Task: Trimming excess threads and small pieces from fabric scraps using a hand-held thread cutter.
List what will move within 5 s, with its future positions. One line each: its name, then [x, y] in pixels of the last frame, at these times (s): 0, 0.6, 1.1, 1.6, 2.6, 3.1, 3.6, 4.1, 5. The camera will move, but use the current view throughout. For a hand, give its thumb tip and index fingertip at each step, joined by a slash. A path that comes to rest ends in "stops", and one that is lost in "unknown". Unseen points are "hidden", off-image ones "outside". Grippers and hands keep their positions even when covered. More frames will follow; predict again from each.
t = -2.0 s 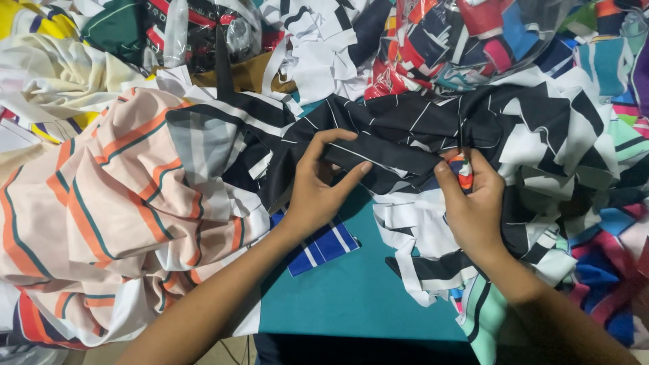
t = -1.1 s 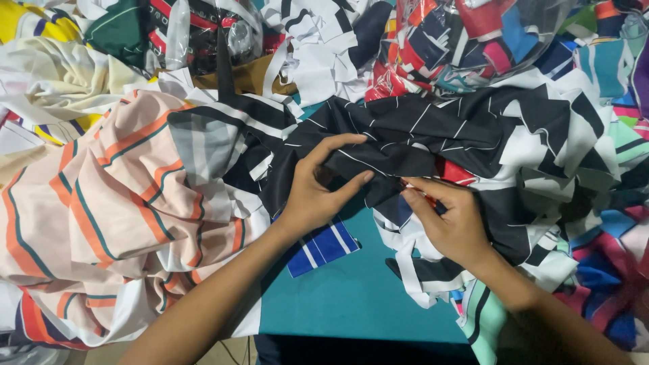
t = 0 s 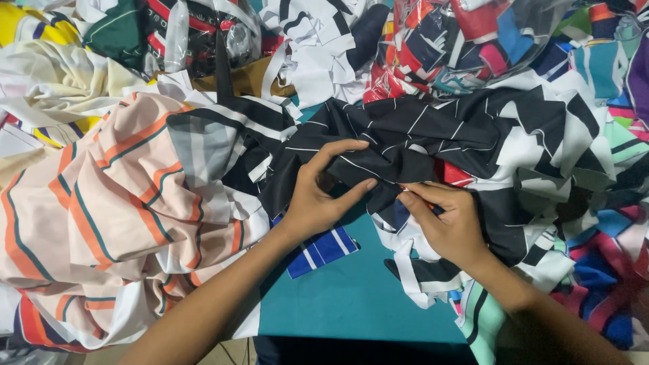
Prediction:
left hand: [369, 181]/[362, 138] [371, 184]/[364, 140] [372, 187]/[368, 141] [374, 190]/[373, 144] [378, 196]/[378, 152] [378, 198]/[380, 152] [382, 199]/[385, 154] [383, 201]/[385, 152] [378, 185]/[368, 143]
right hand: [405, 195]/[396, 185] [403, 195]/[396, 186] [404, 195]/[395, 187] [404, 195]/[395, 187] [402, 199]/[394, 189] [400, 199]/[393, 190] [398, 202]/[389, 194] [400, 200]/[388, 203] [406, 193]/[399, 181]

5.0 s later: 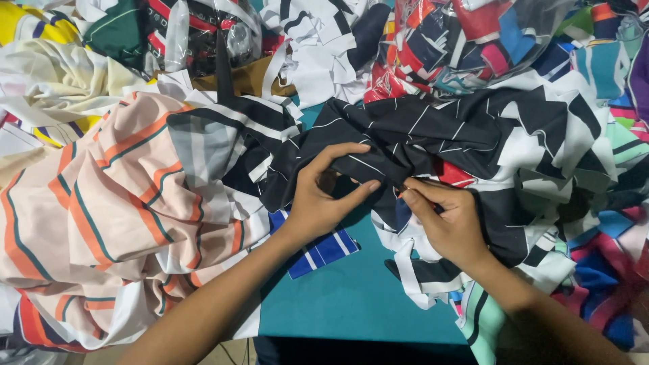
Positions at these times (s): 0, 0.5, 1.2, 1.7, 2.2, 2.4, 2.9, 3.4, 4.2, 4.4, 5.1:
orange-handled thread cutter: [410, 191] [411, 193] [416, 199] [419, 203] [419, 203] [419, 203] [419, 203] [418, 204] [424, 195] [433, 189] [466, 163]
left hand: [379, 186]/[369, 144] [379, 189]/[372, 146] [380, 193]/[375, 148] [382, 196]/[379, 149] [382, 197]/[381, 152] [382, 197]/[381, 152] [384, 200]/[384, 154] [383, 202]/[385, 156] [371, 185]/[370, 138] [372, 182]/[366, 131] [361, 165]/[334, 113]
right hand: [407, 194]/[399, 182] [404, 197]/[398, 185] [406, 198]/[397, 187] [403, 198]/[395, 188] [405, 198]/[396, 189] [406, 197]/[395, 189] [403, 197]/[391, 193] [401, 195]/[389, 204] [399, 198]/[397, 186] [410, 193]/[411, 192] [451, 173]/[443, 176]

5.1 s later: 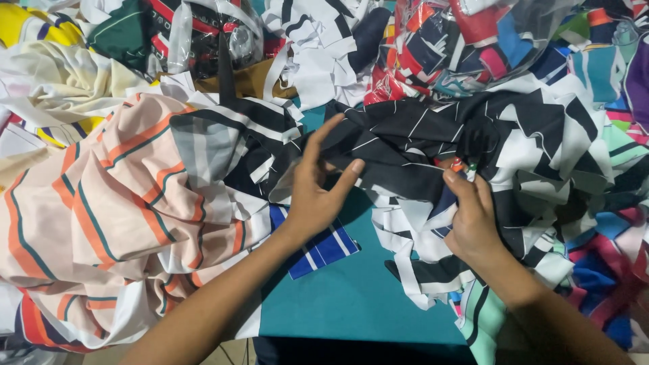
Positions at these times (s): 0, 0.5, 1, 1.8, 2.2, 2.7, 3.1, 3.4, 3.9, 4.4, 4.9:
orange-handled thread cutter: [464, 165] [425, 203] [424, 207] [424, 205] [426, 192] [422, 203] [404, 189] [402, 183] [402, 187] stops
left hand: [361, 167]/[335, 115] [377, 181]/[368, 149] [380, 190]/[363, 154] [383, 189]/[379, 153] [377, 182]/[373, 160] [384, 192]/[386, 169] [374, 178]/[372, 149] [371, 179]/[367, 142] [367, 175]/[357, 132] [374, 184]/[363, 136] [377, 188]/[378, 152]
right hand: [450, 175]/[442, 178] [399, 208]/[403, 211] [399, 211]/[392, 206] [405, 205]/[391, 185] [405, 194]/[399, 184] [400, 206]/[401, 202] [415, 195]/[401, 196] [414, 191]/[402, 189] [412, 190]/[397, 209] [408, 176]/[402, 215] [411, 189]/[400, 217]

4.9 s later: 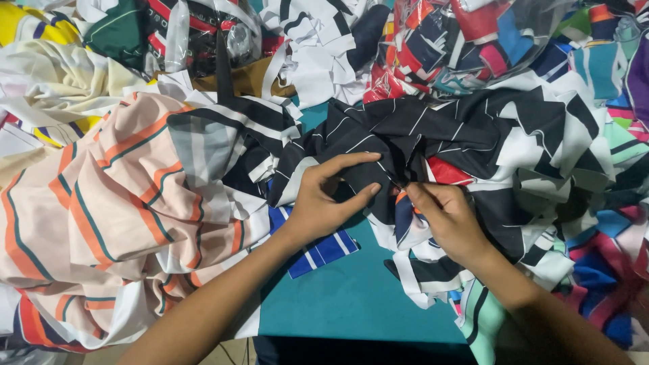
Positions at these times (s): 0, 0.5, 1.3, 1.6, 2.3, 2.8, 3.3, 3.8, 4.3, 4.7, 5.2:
left hand: [377, 186]/[377, 150] [377, 188]/[366, 135] [377, 188]/[372, 140] [377, 188]/[371, 139] [374, 186]/[366, 137] [376, 189]/[368, 140] [377, 190]/[369, 142] [378, 191]/[372, 141] [380, 194]/[374, 143] [383, 196]/[378, 144] [385, 201]/[377, 147]
right hand: [410, 187]/[400, 215] [414, 190]/[395, 210] [413, 191]/[394, 197] [410, 187]/[390, 189] [411, 187]/[392, 185] [411, 190]/[394, 189] [414, 193]/[400, 191] [412, 192]/[408, 199] [410, 191]/[417, 210] [408, 188]/[426, 217] [407, 188]/[429, 221]

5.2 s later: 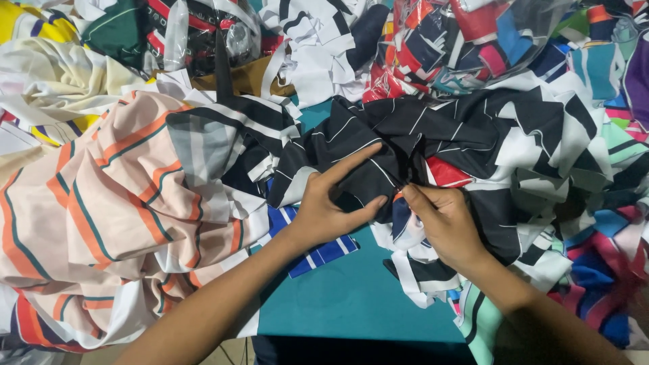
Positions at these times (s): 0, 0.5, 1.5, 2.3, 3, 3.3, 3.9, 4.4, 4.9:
left hand: [385, 201]/[377, 147] [383, 195]/[377, 140] [373, 189]/[362, 136] [372, 189]/[362, 139] [383, 197]/[369, 147] [381, 197]/[371, 146] [386, 205]/[377, 151] [387, 207]/[379, 151] [366, 173]/[370, 141]
right hand: [407, 189]/[429, 221] [408, 188]/[418, 215] [409, 188]/[404, 206] [406, 190]/[412, 215] [402, 192]/[420, 223] [403, 192]/[421, 225] [403, 192]/[424, 225] [404, 191]/[421, 225] [413, 188]/[397, 200]

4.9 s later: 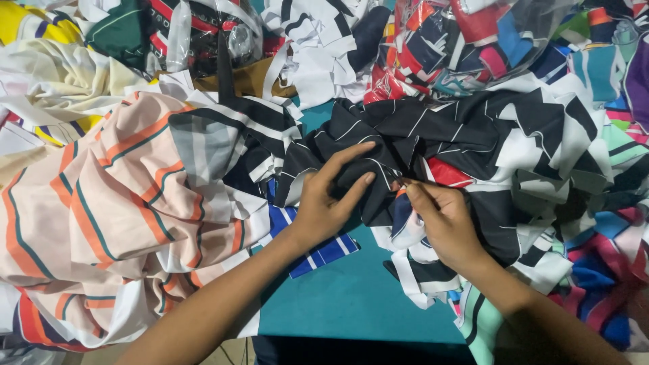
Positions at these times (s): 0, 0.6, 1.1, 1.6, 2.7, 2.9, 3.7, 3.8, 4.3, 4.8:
orange-handled thread cutter: [402, 185] [416, 193] [401, 193] [400, 191] [397, 193] stops
left hand: [367, 174]/[371, 141] [359, 163]/[346, 125] [364, 171]/[340, 120] [364, 175]/[336, 120] [374, 191]/[341, 129] stops
right hand: [413, 188]/[398, 201] [398, 200]/[403, 209] [411, 197]/[393, 193] [405, 193]/[394, 180] [409, 201]/[397, 197] [409, 201]/[396, 197] [406, 195]/[389, 194] [404, 194]/[388, 193] [405, 195]/[390, 191] [406, 194]/[397, 198]

